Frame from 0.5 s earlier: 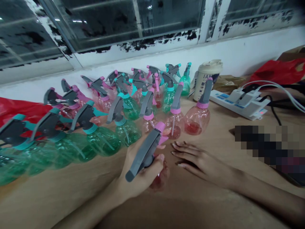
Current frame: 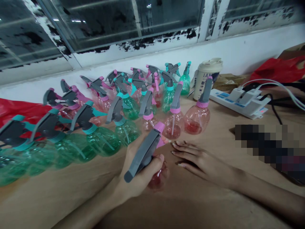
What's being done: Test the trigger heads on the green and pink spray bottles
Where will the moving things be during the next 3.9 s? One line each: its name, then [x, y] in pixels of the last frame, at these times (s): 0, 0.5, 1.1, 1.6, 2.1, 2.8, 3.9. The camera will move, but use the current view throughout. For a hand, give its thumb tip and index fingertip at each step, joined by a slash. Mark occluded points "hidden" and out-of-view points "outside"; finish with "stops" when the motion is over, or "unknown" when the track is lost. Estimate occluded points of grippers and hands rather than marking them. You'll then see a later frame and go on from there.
pink spray bottle: [154, 164] [154, 164] [155, 163] [154, 165] [153, 167] [186, 178] [235, 120]
right hand: [182, 167]/[171, 154] [181, 167]/[171, 154] [181, 166]/[172, 155] [182, 166]/[172, 155] [182, 172]/[172, 151] [178, 224]/[170, 156] [227, 133]/[232, 116]

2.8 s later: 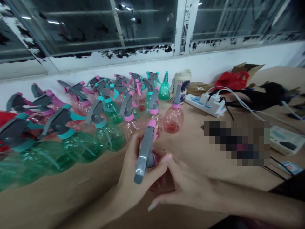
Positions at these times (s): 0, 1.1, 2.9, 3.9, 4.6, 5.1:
pink spray bottle: [156, 167] [199, 120] [188, 116] stops
left hand: [165, 155]/[155, 133] [165, 168]/[170, 156] [74, 220]/[79, 200] unknown
right hand: [154, 212]/[148, 153] [197, 131]/[200, 117] [85, 223]/[85, 212] outside outside/[49, 205] [126, 224]/[124, 167]

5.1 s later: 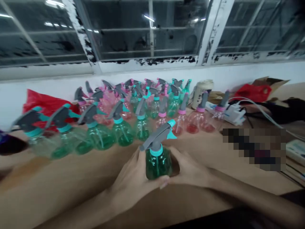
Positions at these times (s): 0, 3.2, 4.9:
right hand: [166, 185]/[160, 149] [184, 151]/[177, 144] [184, 154]/[178, 145]

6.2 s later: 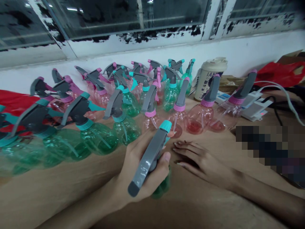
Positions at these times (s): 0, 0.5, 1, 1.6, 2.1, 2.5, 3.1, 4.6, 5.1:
left hand: [166, 155]/[176, 140] [167, 153]/[173, 146] [165, 151]/[170, 147] [166, 152]/[171, 150] [166, 151]/[172, 146] [165, 150]/[169, 146] [164, 150]/[169, 144] [168, 156]/[172, 143] [168, 155]/[169, 144]

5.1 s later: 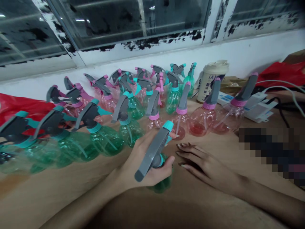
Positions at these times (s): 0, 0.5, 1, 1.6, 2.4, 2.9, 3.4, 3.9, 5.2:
green spray bottle: [159, 165] [159, 165] [161, 166] [158, 165] outside outside [14, 167] hidden outside
green spray bottle: [17, 160] [17, 160] [17, 160] [17, 160] [17, 160] [17, 160] [17, 160] [17, 160] outside
left hand: [171, 156]/[172, 146] [170, 156]/[172, 153] [177, 166]/[174, 136] [169, 172]/[167, 133] outside/[24, 220] outside outside unknown
right hand: [186, 167]/[177, 153] [186, 167]/[176, 153] [187, 167]/[177, 154] [186, 168]/[176, 155] [132, 187]/[130, 176] outside/[45, 228] outside outside/[51, 227] outside/[57, 223]

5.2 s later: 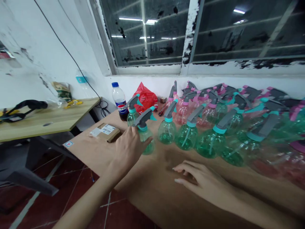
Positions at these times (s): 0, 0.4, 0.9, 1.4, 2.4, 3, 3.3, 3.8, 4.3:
green spray bottle: [145, 135] [191, 170] outside outside outside outside outside outside outside
left hand: [152, 137]/[139, 132] [206, 186]/[184, 164] outside outside outside outside outside outside outside
right hand: [179, 180]/[175, 173] [190, 197]/[186, 154] outside/[275, 181] outside/[304, 183] outside/[284, 190] outside/[284, 190] outside/[286, 190] outside/[288, 194] outside/[287, 194]

